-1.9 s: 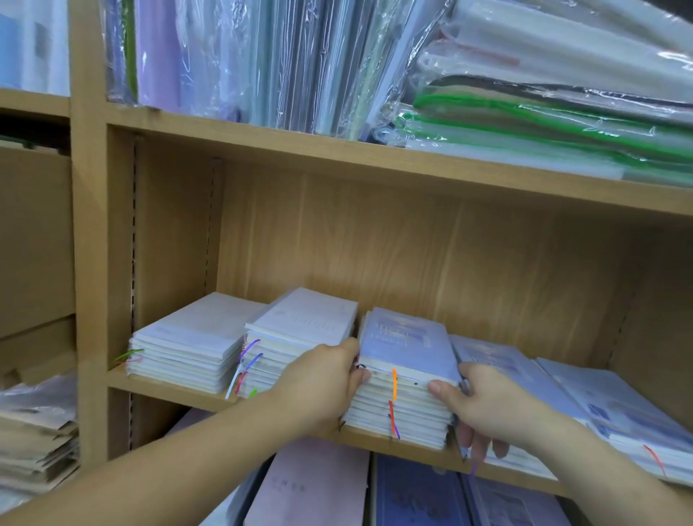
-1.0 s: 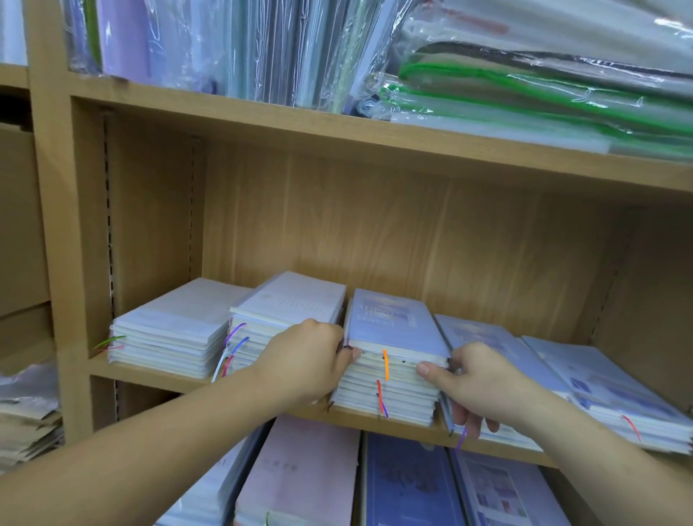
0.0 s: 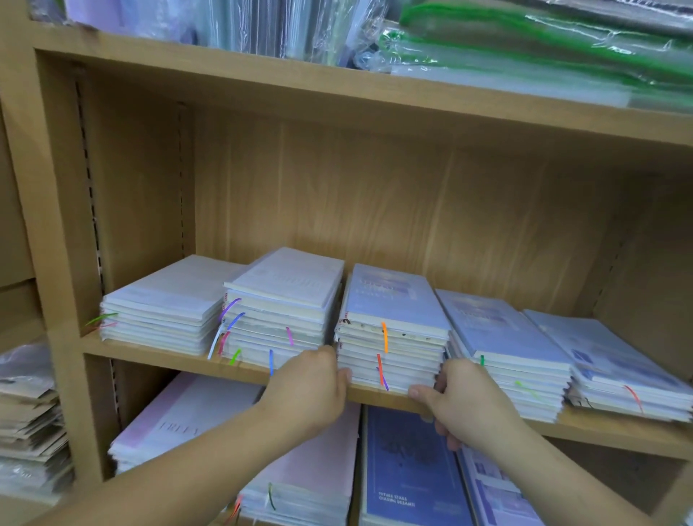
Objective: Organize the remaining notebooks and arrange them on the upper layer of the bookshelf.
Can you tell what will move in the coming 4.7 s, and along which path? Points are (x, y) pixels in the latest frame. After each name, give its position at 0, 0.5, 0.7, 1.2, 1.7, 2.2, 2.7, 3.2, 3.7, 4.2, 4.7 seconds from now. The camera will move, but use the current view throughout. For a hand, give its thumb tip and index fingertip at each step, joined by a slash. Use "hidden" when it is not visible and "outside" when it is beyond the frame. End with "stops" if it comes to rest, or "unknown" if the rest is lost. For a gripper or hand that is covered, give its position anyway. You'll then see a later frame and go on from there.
stack of notebooks with light blue house-picture cover: (606, 363) (606, 363) (606, 363) (606, 363) (606, 363) (606, 363) (625, 362) (605, 353) (612, 359) (616, 364) (619, 369)
left hand: (349, 364)/(332, 370) (355, 344)/(333, 354) (350, 336)/(335, 348) (362, 322)/(333, 333) (357, 316)/(333, 328) (647, 442)/(628, 419) (654, 441)/(592, 355) (639, 435)/(576, 347) (658, 456)/(579, 354) (661, 467)/(586, 359) (661, 454)/(590, 370)
right hand: (414, 385)/(436, 400) (419, 355)/(451, 386) (422, 356)/(445, 369) (422, 338)/(448, 353) (428, 331)/(450, 356) (669, 379)/(678, 395) (662, 395)/(692, 390) (625, 367)/(644, 362) (632, 378)/(647, 363) (647, 380)/(650, 364) (663, 384)/(663, 367)

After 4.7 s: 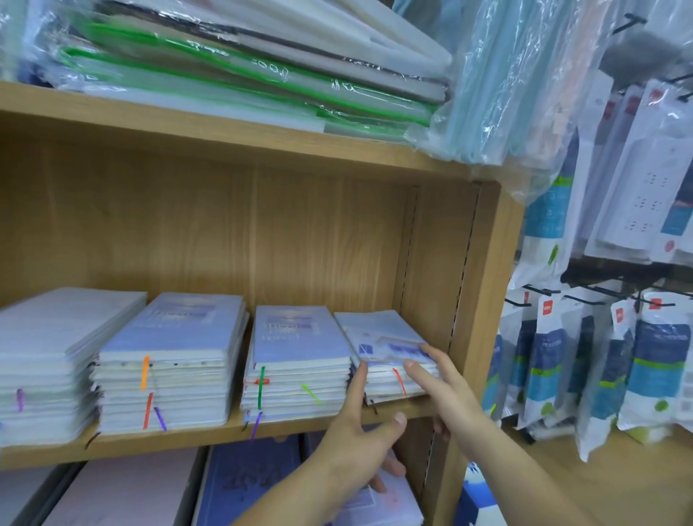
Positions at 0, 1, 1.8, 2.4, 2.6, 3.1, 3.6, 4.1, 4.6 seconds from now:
stack of notebooks with light blue house-picture cover: (384, 351) (403, 372) (436, 490) (342, 371) (253, 258) (167, 240) (188, 269) (191, 271) (202, 274)
left hand: (402, 418)/(362, 358) (396, 404)/(367, 371) outside/(394, 497) (293, 421)/(286, 352) (180, 295)/(179, 239) (109, 263)/(108, 215) (124, 291)/(125, 252) (131, 326)/(133, 271) (133, 342)/(161, 300)
right hand: (408, 357)/(417, 342) (438, 370)/(440, 361) outside/(464, 440) (371, 427)/(420, 300) (279, 314)/(333, 210) (193, 280)/(231, 192) (202, 318)/(240, 257) (200, 330)/(221, 275) (245, 335)/(247, 280)

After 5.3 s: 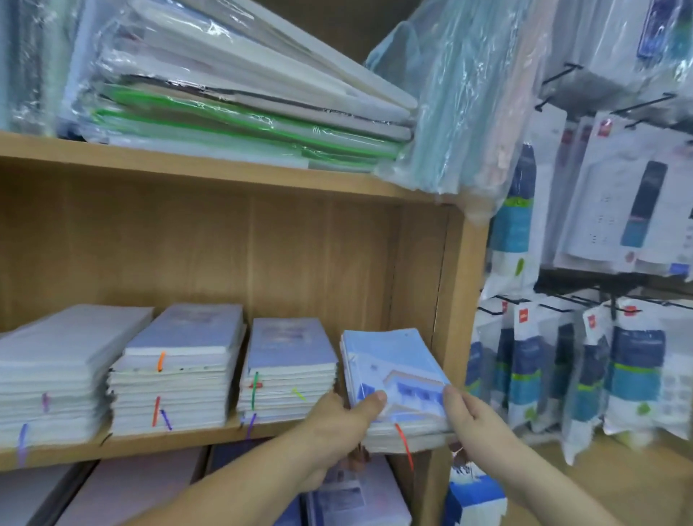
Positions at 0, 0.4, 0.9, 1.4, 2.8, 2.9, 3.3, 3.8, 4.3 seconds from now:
stack of notebooks with light blue house-picture cover: (396, 385) (386, 374) (387, 372) (384, 362) (383, 361) stops
left hand: (383, 388)/(371, 408) (368, 367)/(370, 405) (369, 408)/(350, 408) (360, 393)/(351, 402) (359, 391)/(353, 393) (365, 385)/(356, 390) (361, 379)/(353, 378) (360, 380)/(352, 378) (366, 367)/(355, 372)
right hand: (446, 383)/(430, 406) (429, 366)/(421, 400) (410, 419)/(416, 406) (404, 397)/(417, 396) (419, 390)/(421, 404) (421, 382)/(423, 388) (416, 387)/(420, 380) (415, 382)/(421, 381) (418, 377)/(420, 384)

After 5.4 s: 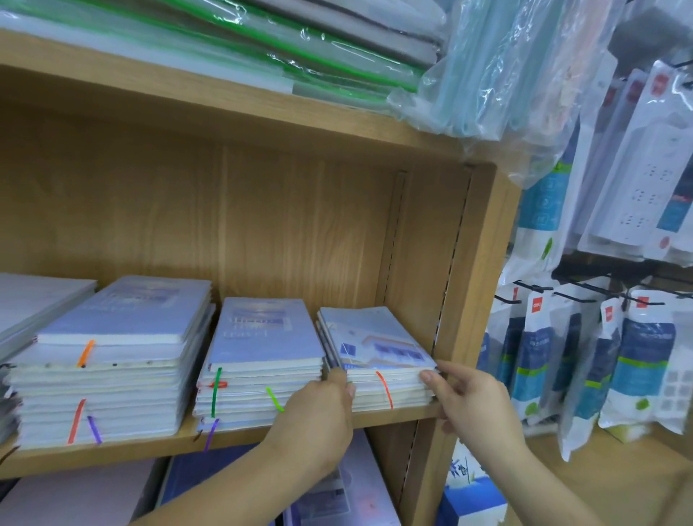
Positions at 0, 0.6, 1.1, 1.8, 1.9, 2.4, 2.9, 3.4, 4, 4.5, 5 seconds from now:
left hand: (351, 383)/(344, 383) (356, 372)/(349, 371) (354, 403)/(338, 402) (346, 409)/(332, 413) (349, 407)/(336, 412) (355, 413)/(345, 411) (362, 412)/(356, 376) (356, 367)/(342, 375) (358, 374)/(344, 367) (220, 452)/(212, 451) (214, 407)/(200, 410)
right hand: (424, 368)/(431, 366) (430, 365)/(431, 382) (418, 388)/(432, 392) (414, 396)/(428, 400) (414, 397)/(424, 401) (421, 396)/(427, 393) (420, 377)/(434, 388) (413, 373)/(436, 378) (428, 362)/(437, 386) (305, 418)/(329, 428) (293, 414)/(320, 425)

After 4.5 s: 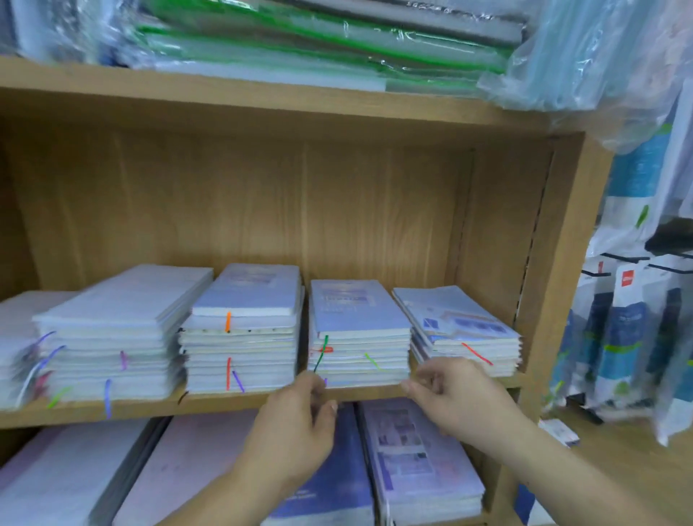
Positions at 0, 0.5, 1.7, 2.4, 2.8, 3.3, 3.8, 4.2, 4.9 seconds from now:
left hand: (334, 402)/(327, 401) (323, 368)/(311, 371) (316, 392)/(313, 397) (316, 372)/(305, 393) (312, 372)/(301, 390) (317, 345)/(300, 373) (313, 347)/(305, 371) (315, 343)/(315, 356) (172, 407)/(174, 411)
right hand: (401, 379)/(421, 389) (385, 378)/(412, 387) (390, 380)/(407, 372) (391, 377)/(411, 386) (386, 373)/(418, 383) (387, 343)/(413, 350) (389, 333)/(407, 344) (390, 342)/(413, 354) (262, 386)/(298, 397)

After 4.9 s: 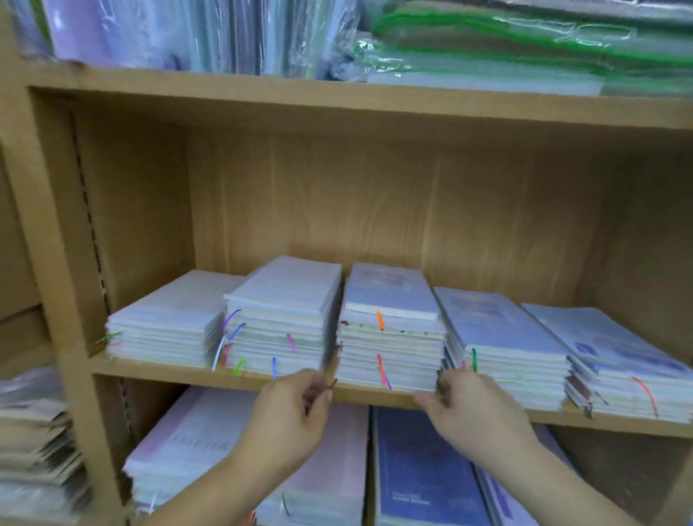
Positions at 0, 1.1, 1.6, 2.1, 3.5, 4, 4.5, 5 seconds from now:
left hand: (330, 393)/(333, 396) (342, 352)/(332, 372) (343, 346)/(331, 373) (337, 349)/(336, 372) (348, 339)/(332, 354) (348, 330)/(332, 348) (354, 321)/(336, 339) (354, 322)/(337, 332)
right hand: (413, 388)/(448, 405) (418, 350)/(444, 371) (415, 358)/(436, 375) (430, 359)/(437, 374) (428, 357)/(438, 369) (425, 337)/(446, 359) (433, 328)/(448, 352) (431, 326)/(452, 360)

